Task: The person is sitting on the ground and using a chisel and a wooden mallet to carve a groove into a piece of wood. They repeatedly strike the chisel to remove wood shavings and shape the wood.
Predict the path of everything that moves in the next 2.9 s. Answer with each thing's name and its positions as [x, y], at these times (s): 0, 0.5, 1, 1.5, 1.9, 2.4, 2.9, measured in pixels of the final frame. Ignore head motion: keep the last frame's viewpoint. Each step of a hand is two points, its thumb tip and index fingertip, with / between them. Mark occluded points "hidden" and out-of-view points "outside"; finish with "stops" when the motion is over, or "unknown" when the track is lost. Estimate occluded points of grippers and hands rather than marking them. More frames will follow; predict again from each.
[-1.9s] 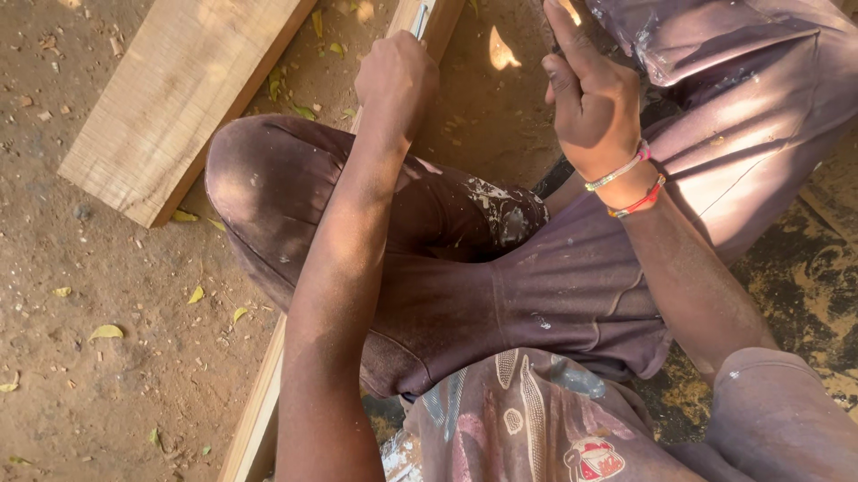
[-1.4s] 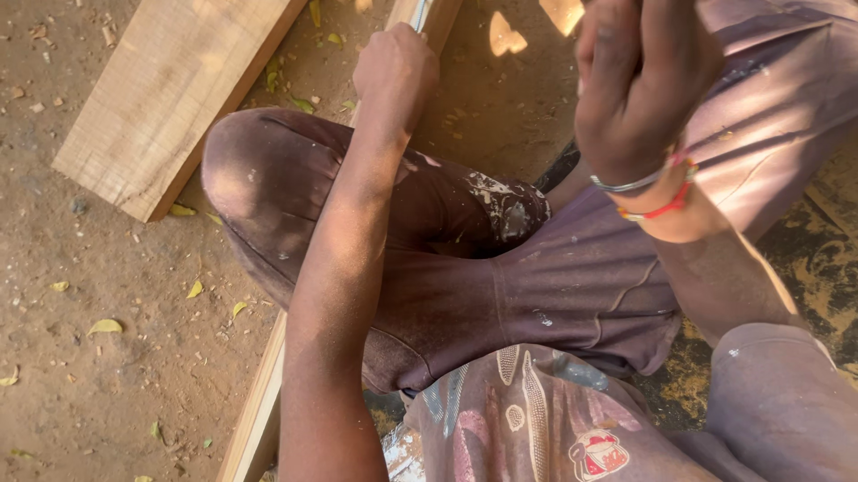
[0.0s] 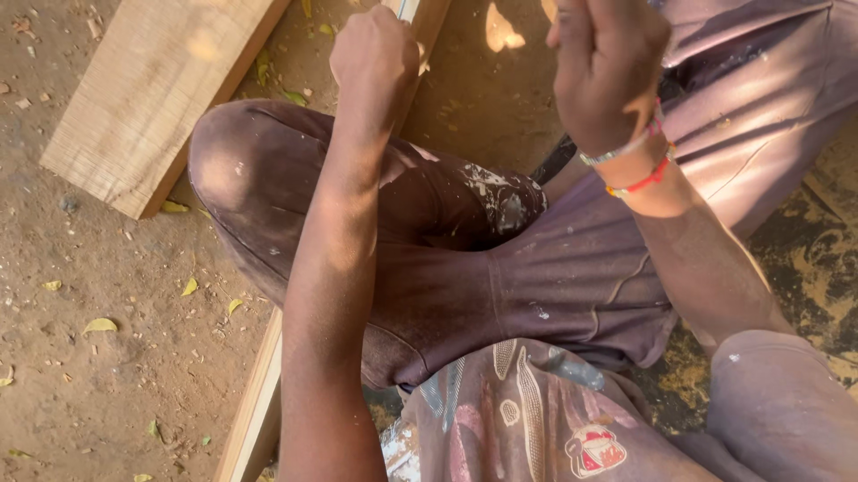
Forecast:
right hand: [576, 0]/[564, 22] outside [560, 11]/[545, 22] outside/[606, 2] [586, 15]/outside outside/[591, 24] [542, 15]/[545, 10]

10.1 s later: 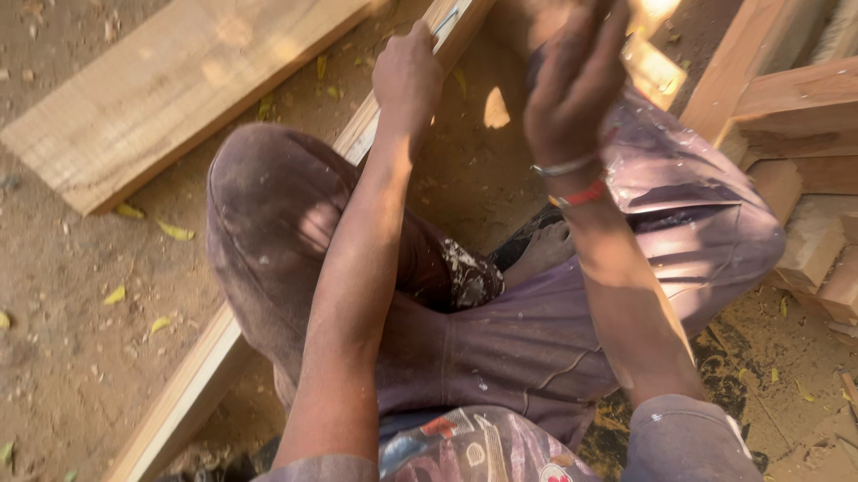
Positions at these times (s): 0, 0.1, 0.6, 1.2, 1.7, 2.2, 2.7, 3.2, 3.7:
hammer with wooden handle: [495, 48] [492, 48] [542, 35] [498, 37] hidden hidden hidden hidden hidden
left hand: [426, 44]/[424, 42] [424, 46]/[423, 43] [428, 38]/[425, 38] [428, 36]/[421, 43] [417, 50]/[419, 53] [414, 51]/[414, 57] [422, 56]/[422, 65] unknown
right hand: [560, 38]/[565, 9] [508, 64]/[515, 49] [538, 52]/[522, 46] [505, 58]/[496, 66] [520, 53]/[522, 61] [726, 27]/[681, 49] [559, 43]/[558, 70] unknown

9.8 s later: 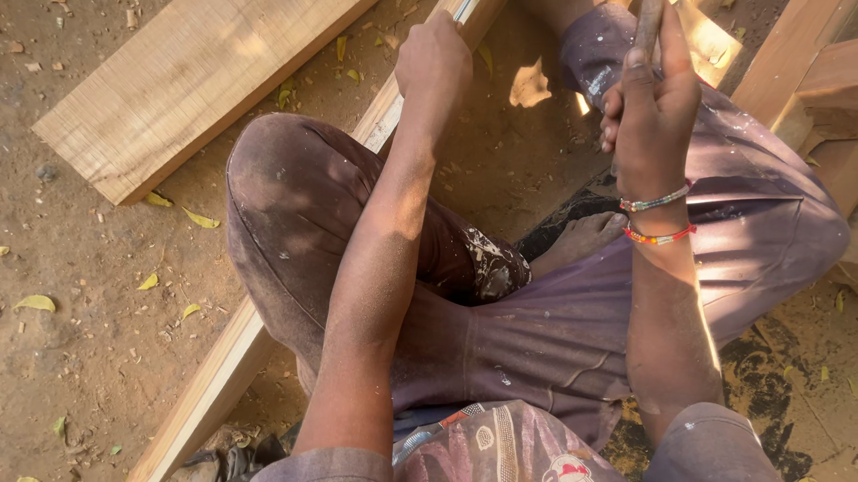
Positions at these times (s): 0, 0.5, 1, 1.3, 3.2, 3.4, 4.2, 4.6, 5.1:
hammer with wooden handle: [648, 29] [626, 7] [567, 26] [533, 36] hidden hidden hidden hidden hidden
right hand: [635, 53]/[662, 0] [634, 29]/[628, 12] [655, 10]/[629, 25] [557, 72]/[548, 26] [680, 33]/[669, 77] [672, 40]/[652, 82] [604, 53]/[588, 43] [578, 57]/[573, 83] [562, 71]/[555, 68]

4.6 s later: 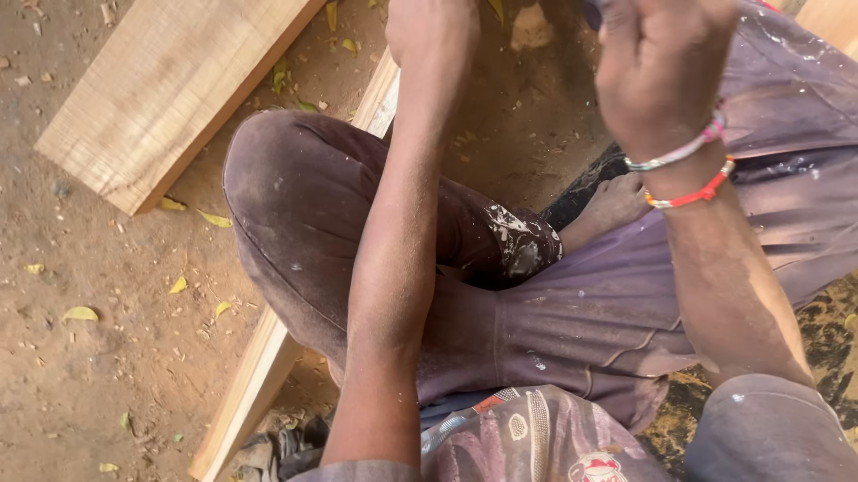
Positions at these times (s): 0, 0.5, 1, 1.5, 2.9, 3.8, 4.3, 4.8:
right hand: outside/[607, 24] [594, 11]/[584, 8] outside/[635, 33] outside/[608, 25] outside [570, 8]/outside outside/[598, 4] [545, 6]/[540, 18]

